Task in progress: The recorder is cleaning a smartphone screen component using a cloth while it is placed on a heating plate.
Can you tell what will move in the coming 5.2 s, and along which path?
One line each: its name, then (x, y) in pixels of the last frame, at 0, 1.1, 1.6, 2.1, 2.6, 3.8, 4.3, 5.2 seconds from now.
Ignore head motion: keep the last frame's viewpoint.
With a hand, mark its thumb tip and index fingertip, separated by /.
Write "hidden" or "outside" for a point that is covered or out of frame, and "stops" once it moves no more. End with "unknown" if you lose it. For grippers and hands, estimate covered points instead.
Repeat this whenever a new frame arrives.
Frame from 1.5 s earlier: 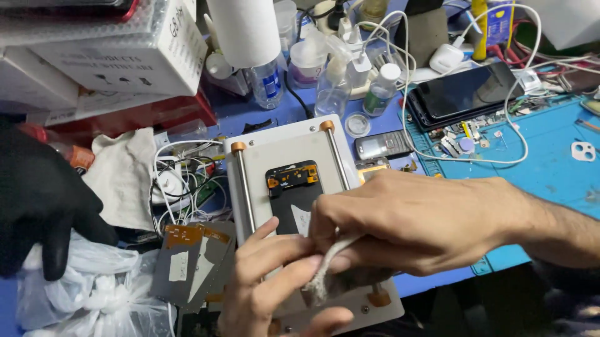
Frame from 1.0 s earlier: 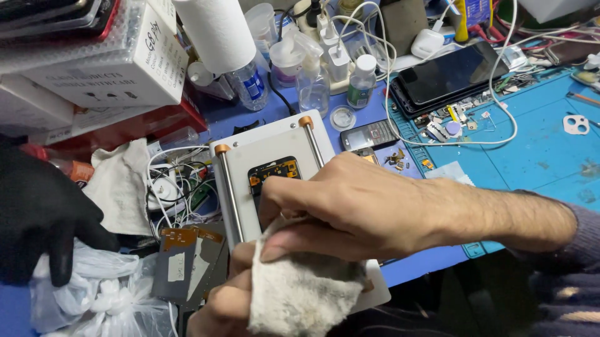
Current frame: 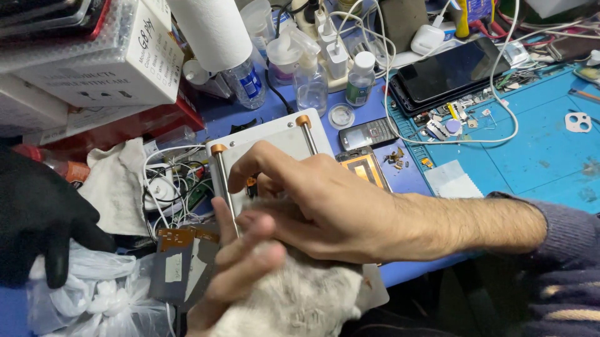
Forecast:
stained off-white cloth: (295, 295) (191, 226) (212, 219) (205, 235) (214, 284) outside (300, 303) (317, 259)
left hand: (257, 314)/(253, 294) (196, 195)/(181, 173) (214, 186)/(206, 176) (213, 191)/(206, 173) (217, 248)/(206, 241) (241, 334)/(233, 321) (320, 312)/(304, 293) (293, 272)/(283, 272)
right hand: (251, 216)/(245, 183) (398, 250)/(388, 241) (387, 255)/(378, 245) (398, 240)/(388, 235) (402, 231)/(392, 230) (362, 252)/(348, 244) (335, 330)/(307, 276) (328, 278)/(342, 204)

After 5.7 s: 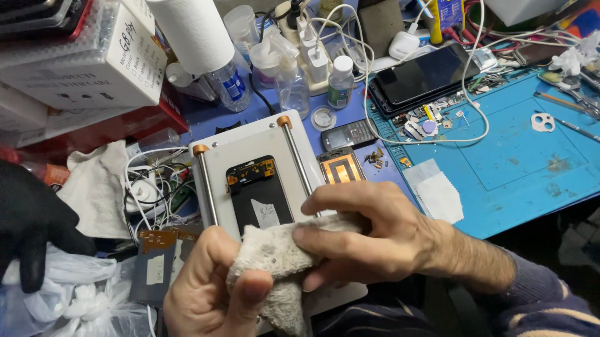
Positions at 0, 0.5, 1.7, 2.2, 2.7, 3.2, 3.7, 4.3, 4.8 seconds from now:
stained off-white cloth: (279, 260) (319, 280) (325, 255) (288, 264) (299, 255) (353, 243) (316, 241) (289, 249) (264, 230)
left hand: (262, 270)/(252, 279) (314, 268)/(307, 265) (245, 297)/(247, 254) (249, 298)/(247, 252) (248, 298)/(247, 253) (250, 292)/(253, 253) (253, 283)/(232, 242) (253, 289)/(232, 246) (256, 289)/(216, 245)
right hand: (310, 284)/(308, 232) (328, 296)/(331, 270) (328, 280)/(297, 263) (291, 288)/(259, 275) (304, 289)/(272, 273) (347, 260)/(321, 247) (336, 267)/(280, 252) (320, 287)/(263, 256) (293, 255)/(262, 235)

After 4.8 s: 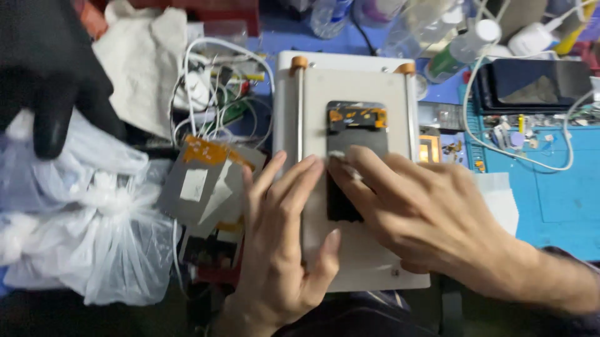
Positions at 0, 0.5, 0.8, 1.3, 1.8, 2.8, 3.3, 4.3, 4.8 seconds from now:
stained off-white cloth: (352, 170) (463, 195) (462, 193) (480, 205) (494, 200) (485, 173) (467, 196) (506, 200) (524, 180)
left hand: (340, 237)/(316, 168) (354, 234)/(333, 176) (365, 245)/(333, 173) (373, 262)/(334, 170) (381, 282)/(351, 203) (383, 280)/(354, 205) (386, 279)/(356, 203) (388, 282)/(361, 200) (388, 285)/(363, 201)
right hand: (377, 211)/(349, 176) (389, 234)/(390, 203) (387, 247)/(400, 226) (417, 277)/(423, 253) (493, 234)/(456, 205) (432, 205)/(421, 164) (426, 223)/(414, 177) (431, 242)/(430, 198) (435, 233)/(424, 186)

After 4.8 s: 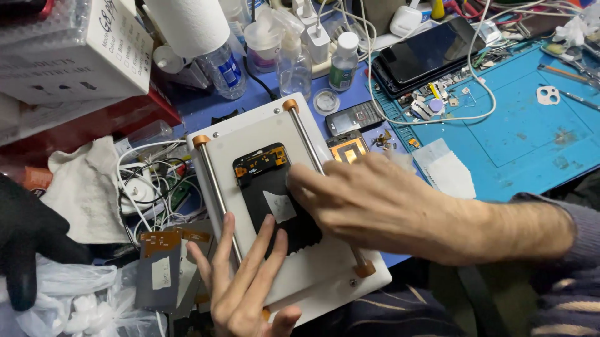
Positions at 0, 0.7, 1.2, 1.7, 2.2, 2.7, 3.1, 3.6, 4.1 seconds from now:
stained off-white cloth: (389, 164) (386, 157) (390, 180) (386, 163) (376, 199) (398, 192) (475, 155) hidden hidden
left hand: (298, 308)/(282, 237) (298, 309)/(282, 239) (295, 306)/(280, 238) (294, 306)/(281, 239) (289, 312)/(272, 238) (278, 315)/(267, 235) (274, 312)/(269, 238) (277, 294)/(270, 237) (272, 303)/(270, 250)
right hand: (345, 239)/(313, 205) (332, 223)/(310, 195) (352, 250)/(319, 209) (333, 227)/(323, 203) (339, 270)/(336, 246) (359, 264)/(333, 234) (466, 169)/(423, 147) unknown

